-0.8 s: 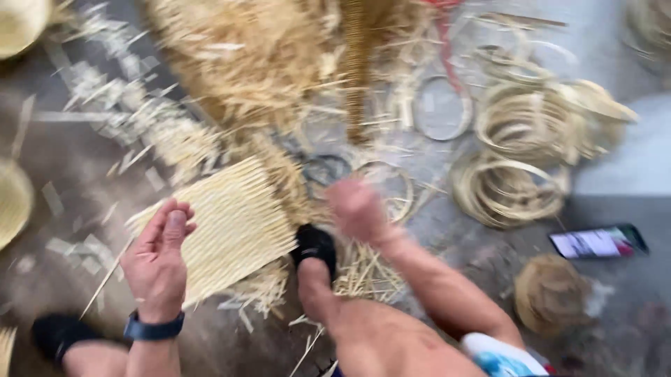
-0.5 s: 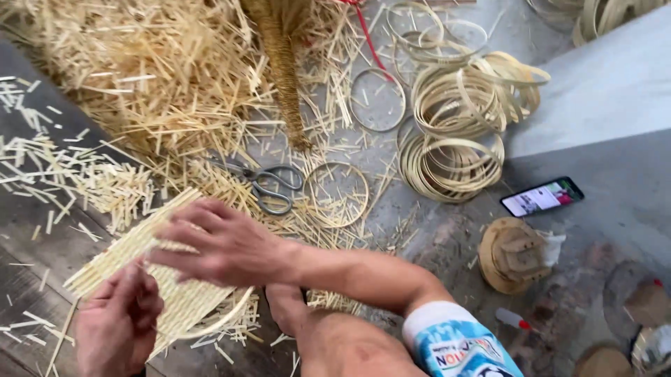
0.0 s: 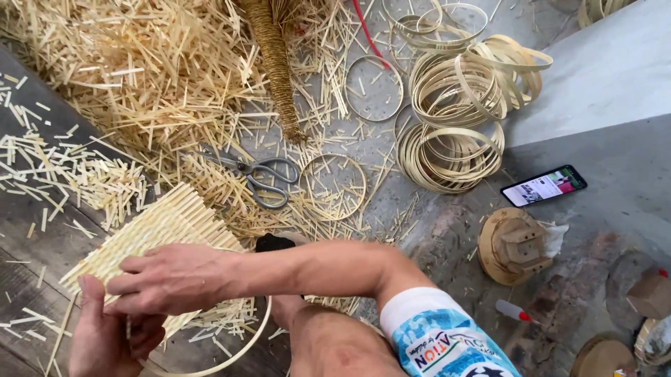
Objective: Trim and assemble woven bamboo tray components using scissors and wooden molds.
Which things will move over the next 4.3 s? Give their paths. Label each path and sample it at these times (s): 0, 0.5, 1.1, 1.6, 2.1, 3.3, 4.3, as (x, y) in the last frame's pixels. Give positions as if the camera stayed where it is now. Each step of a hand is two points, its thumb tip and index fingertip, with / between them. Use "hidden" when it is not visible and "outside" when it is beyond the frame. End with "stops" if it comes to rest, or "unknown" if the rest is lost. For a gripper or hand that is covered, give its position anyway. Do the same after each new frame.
thin bamboo hoop: (199, 312) (192, 299) (145, 285) (137, 280) (163, 264) (185, 262) (188, 261)
left hand: (83, 286)/(145, 288) (84, 276)/(129, 294) (42, 291)/(56, 313) (36, 291)/(54, 313) (124, 296)/(116, 294) (151, 295)/(143, 295) (150, 241)/(153, 233)
right hand: (144, 313)/(128, 301) (117, 301)/(117, 288) (141, 212)/(163, 227) (135, 199)/(171, 214) (196, 233)/(199, 224) (213, 230)/(214, 221) (221, 290)/(229, 281)

